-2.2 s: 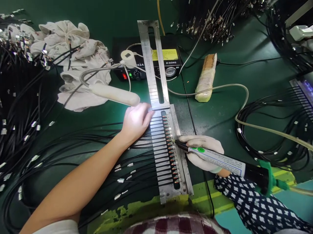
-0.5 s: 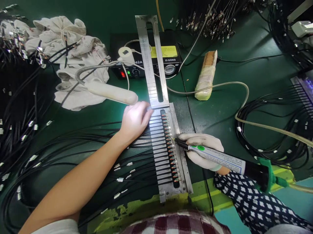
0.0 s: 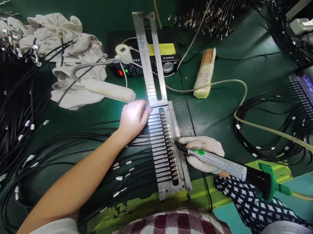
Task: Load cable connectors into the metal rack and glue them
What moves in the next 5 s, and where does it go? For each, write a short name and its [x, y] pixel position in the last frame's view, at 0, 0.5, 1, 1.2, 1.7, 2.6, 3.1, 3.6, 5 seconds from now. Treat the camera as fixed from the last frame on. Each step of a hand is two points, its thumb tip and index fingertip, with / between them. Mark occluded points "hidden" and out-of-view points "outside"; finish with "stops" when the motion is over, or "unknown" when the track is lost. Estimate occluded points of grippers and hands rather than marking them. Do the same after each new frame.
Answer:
glue syringe with green cap: [231, 168] [233, 168] [234, 169] [232, 167] [239, 173] [236, 175] [236, 176] [233, 172] [238, 184]
right hand: [186, 156]/[186, 149] [187, 158]/[187, 150] [187, 157]/[187, 150] [187, 156]/[187, 149] [190, 158]/[190, 151] [188, 161]/[188, 155] [189, 162]/[189, 155] [187, 159]/[187, 153] [190, 170]/[189, 163]

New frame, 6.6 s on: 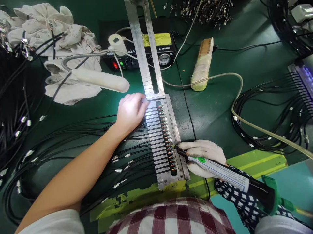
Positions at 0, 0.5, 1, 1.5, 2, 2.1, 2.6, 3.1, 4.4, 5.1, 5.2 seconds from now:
glue syringe with green cap: [233, 177] [235, 179] [234, 177] [242, 183] [236, 183] [236, 183] [238, 186] [238, 185] [241, 187] [238, 193] [238, 194]
right hand: [188, 162]/[187, 156] [189, 163]/[188, 159] [189, 162]/[187, 157] [191, 166]/[191, 160] [189, 167]/[189, 161] [189, 168]/[189, 162] [191, 168]/[190, 163] [190, 168]/[189, 164] [192, 170]/[191, 163] [190, 175]/[190, 167] [190, 175]/[190, 167]

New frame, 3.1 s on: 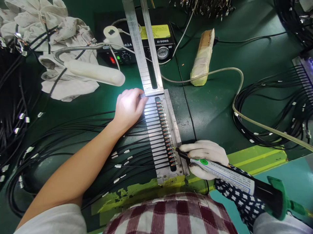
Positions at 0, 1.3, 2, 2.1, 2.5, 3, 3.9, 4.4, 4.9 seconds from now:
glue syringe with green cap: [237, 180] [240, 182] [237, 188] [237, 188] [240, 191] [239, 190] [240, 198] stops
right hand: [189, 163]/[188, 159] [191, 166]/[190, 159] [189, 170]/[189, 163] [189, 170]/[189, 162] [190, 171]/[190, 165] [190, 169]/[190, 165] [192, 177]/[190, 170] stops

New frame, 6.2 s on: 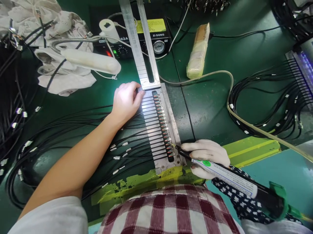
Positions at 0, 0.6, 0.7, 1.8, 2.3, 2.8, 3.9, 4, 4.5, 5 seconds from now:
glue syringe with green cap: [239, 182] [235, 184] [235, 184] [237, 185] [240, 188] [237, 194] [240, 194] [240, 194] [238, 192] [247, 202]
right hand: [191, 166]/[190, 159] [189, 167]/[189, 161] [189, 167]/[188, 161] [190, 167]/[189, 162] [193, 171]/[191, 165] [193, 175]/[189, 168] [194, 177]/[190, 170] [194, 176]/[190, 169] [191, 173]/[190, 167] [197, 181]/[194, 173]

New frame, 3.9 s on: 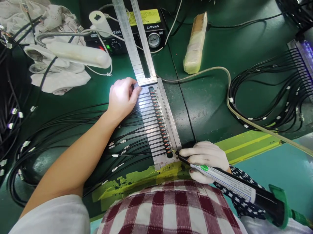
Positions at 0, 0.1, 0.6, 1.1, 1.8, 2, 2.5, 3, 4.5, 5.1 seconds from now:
glue syringe with green cap: [238, 187] [238, 187] [234, 184] [245, 198] [239, 193] [240, 194] [241, 194] [238, 191] [265, 218] outside
left hand: [139, 89]/[137, 87] [139, 89]/[137, 87] [140, 88]/[137, 87] [140, 88]/[137, 87] [139, 89]/[137, 87] [139, 88]/[137, 87] [139, 88]/[136, 87] [139, 88]/[136, 87] [139, 88]/[138, 86] [216, 59]/[201, 43]
right hand: [192, 171]/[188, 164] [192, 171]/[188, 164] [189, 168]/[188, 162] [195, 175]/[192, 168] [193, 175]/[189, 167] [194, 174]/[189, 168] [192, 174]/[190, 168] [192, 172]/[189, 167] [197, 176]/[195, 171] outside/[270, 94]

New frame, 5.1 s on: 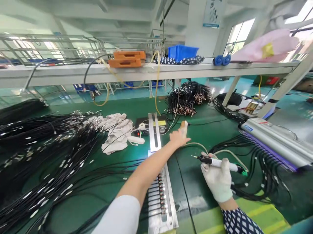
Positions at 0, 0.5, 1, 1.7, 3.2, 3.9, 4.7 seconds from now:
glue syringe with green cap: [221, 164] [238, 161] [194, 155] [185, 142] [175, 126] stops
taped cardboard sleeve: [183, 129] [164, 159] [153, 182] [180, 164] [180, 135] stops
hinged metal rack with black cables: [160, 192] [160, 192] [160, 192] [160, 192] [167, 181] [167, 176] [180, 175]
left hand: [190, 139]/[182, 133] [154, 173]/[159, 156] [141, 200]/[148, 178] [175, 165]/[174, 152] [140, 155]/[141, 150] outside/[150, 232] unknown
right hand: [228, 159]/[213, 157] [241, 154]/[225, 154] [180, 156]/[169, 156] [181, 151]/[179, 148] outside/[163, 228] [170, 209]/[171, 200] [199, 191]/[194, 189]

